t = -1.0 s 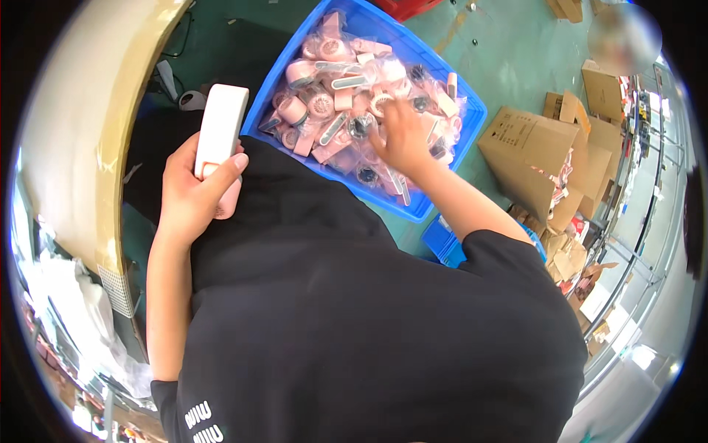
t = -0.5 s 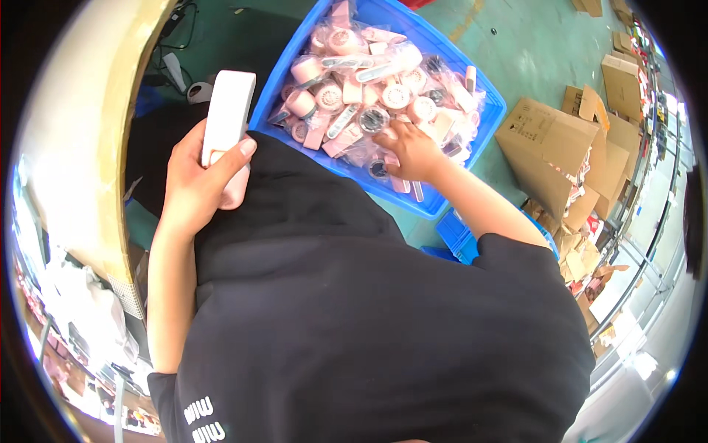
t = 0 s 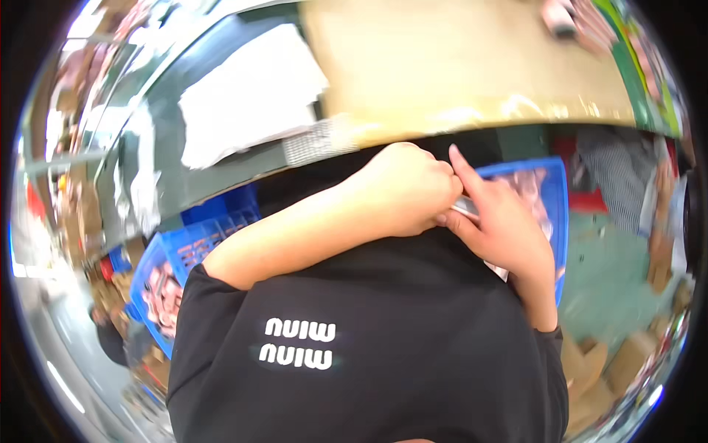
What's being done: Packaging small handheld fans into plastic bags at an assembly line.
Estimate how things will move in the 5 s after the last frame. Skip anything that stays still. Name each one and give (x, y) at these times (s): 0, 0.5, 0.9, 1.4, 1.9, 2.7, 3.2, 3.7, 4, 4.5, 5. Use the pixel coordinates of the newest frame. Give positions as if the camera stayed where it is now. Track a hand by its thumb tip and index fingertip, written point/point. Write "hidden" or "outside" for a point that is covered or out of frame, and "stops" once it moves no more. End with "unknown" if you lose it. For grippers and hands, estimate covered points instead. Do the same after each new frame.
pink handheld fan: (464, 206) (379, 31) (306, 57) (276, 59) (383, 87) (500, 223) hidden hidden hidden hidden hidden
pink handheld fan: hidden (550, 7) (550, 7) (550, 7) (550, 7) (550, 7) (566, 17) (339, 46) (270, 49) (234, 79) (233, 77)
clear plastic bag: hidden hidden (257, 67) (261, 58) (362, 79) (503, 219) hidden hidden hidden hidden hidden
left hand: (432, 212)/(430, 193) (281, 68)/(261, 73) (253, 73)/(256, 75) (304, 104)/(303, 91) (353, 144)/(357, 128) (284, 73)/(276, 58) (283, 75)/(281, 80) (249, 79)/(249, 77) (258, 81)/(255, 81) (248, 84)/(235, 69) (237, 84)/(239, 82)
right hand: (443, 220)/(457, 148) (415, 59)/(395, 36) (340, 83)/(320, 47) (307, 80)/(305, 35) (451, 60)/(434, 53) (520, 232)/(514, 222) (581, 34)/(577, 15) (410, 46)/(403, 32) (320, 32)/(315, 26) (274, 55)/(271, 79) (296, 47)/(286, 67)

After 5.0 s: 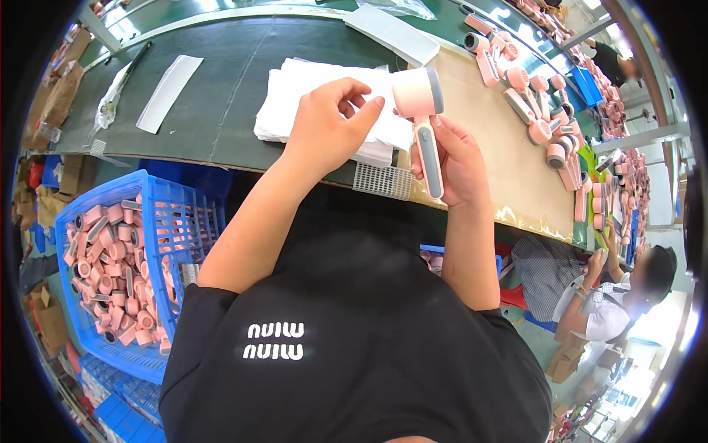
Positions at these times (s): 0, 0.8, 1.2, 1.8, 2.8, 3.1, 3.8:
pink handheld fan: (421, 114) (410, 117) (388, 117) (420, 182) (419, 141) (424, 144) (410, 154)
clear plastic bag: hidden (380, 119) (384, 101) (407, 140) (404, 142) (403, 147) (395, 143)
left hand: (375, 102)/(368, 99) (370, 103)/(372, 107) (395, 134)/(398, 131) (398, 158)/(397, 158) (393, 132)/(391, 137) (370, 134)/(371, 135) (396, 143)/(388, 170)
right hand: (436, 117)/(415, 122) (429, 114)/(407, 115) (408, 124)/(410, 118) (428, 128)/(420, 123) (424, 142)/(449, 95) (451, 125)/(471, 101) (434, 150)/(480, 126)

